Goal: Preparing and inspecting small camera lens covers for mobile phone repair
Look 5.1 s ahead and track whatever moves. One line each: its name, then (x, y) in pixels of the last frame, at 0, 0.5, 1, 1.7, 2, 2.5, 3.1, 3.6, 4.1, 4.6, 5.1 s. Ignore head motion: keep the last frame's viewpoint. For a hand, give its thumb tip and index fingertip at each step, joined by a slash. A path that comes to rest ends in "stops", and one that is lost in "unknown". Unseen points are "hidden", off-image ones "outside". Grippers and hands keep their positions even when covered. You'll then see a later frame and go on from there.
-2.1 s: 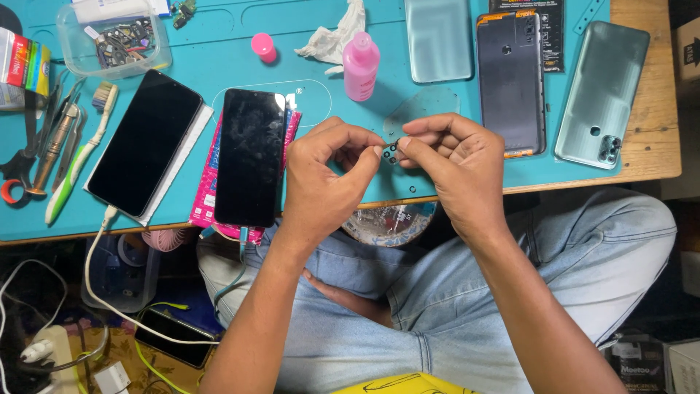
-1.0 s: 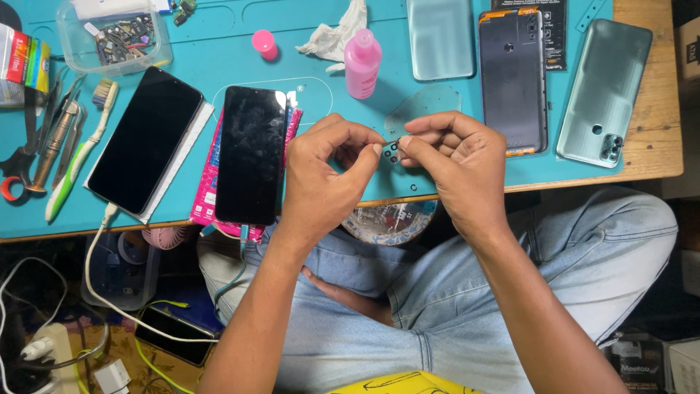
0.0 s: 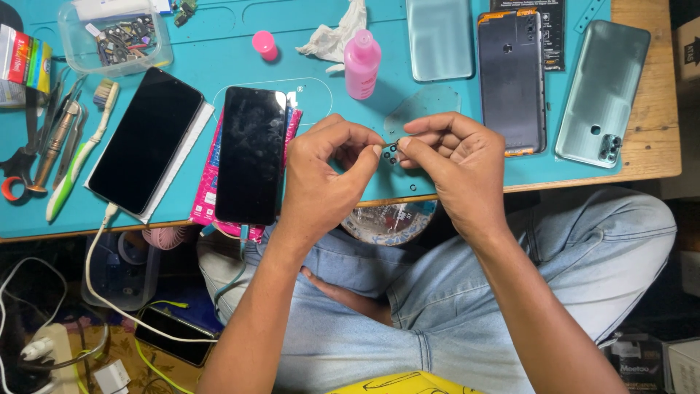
small camera lens cover with black rings: (392, 153) (392, 155) (392, 154) (392, 152) (393, 153) (391, 151) (395, 149) (401, 142) (414, 151) (419, 155) (403, 190)
thin metal blade tool: hidden hidden hidden hidden hidden hidden hidden (366, 145) (367, 150) (371, 149) (406, 168)
left hand: (374, 148)/(383, 144) (374, 150)/(383, 146) (371, 148)/(382, 145) (372, 148)/(383, 144) (373, 148)/(385, 145) (371, 147)/(383, 143) (373, 149)/(382, 147) (347, 149)/(378, 131) (349, 159)/(370, 153) (362, 163)/(368, 140) (391, 175)/(397, 174)
right hand: (401, 142)/(407, 129) (402, 143)/(408, 129) (401, 143)/(408, 129) (403, 140)/(410, 130) (404, 139)/(410, 130) (402, 138)/(410, 128) (405, 138)/(410, 127) (413, 133)/(419, 118) (427, 144)/(433, 130) (432, 148)/(436, 133) (401, 173)/(402, 152)

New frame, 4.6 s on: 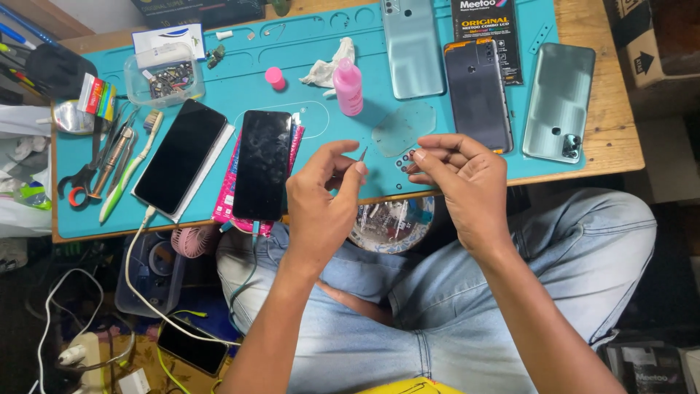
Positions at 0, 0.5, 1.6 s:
small camera lens cover with black rings: (406, 161) (393, 192) (402, 194)
thin metal blade tool: (362, 155) (390, 169) hidden
left hand: (355, 168)/(360, 148) (379, 175)/(383, 174) (362, 148)/(357, 136)
right hand: (415, 154)/(419, 142) (390, 176)/(391, 159) (394, 174)/(382, 147)

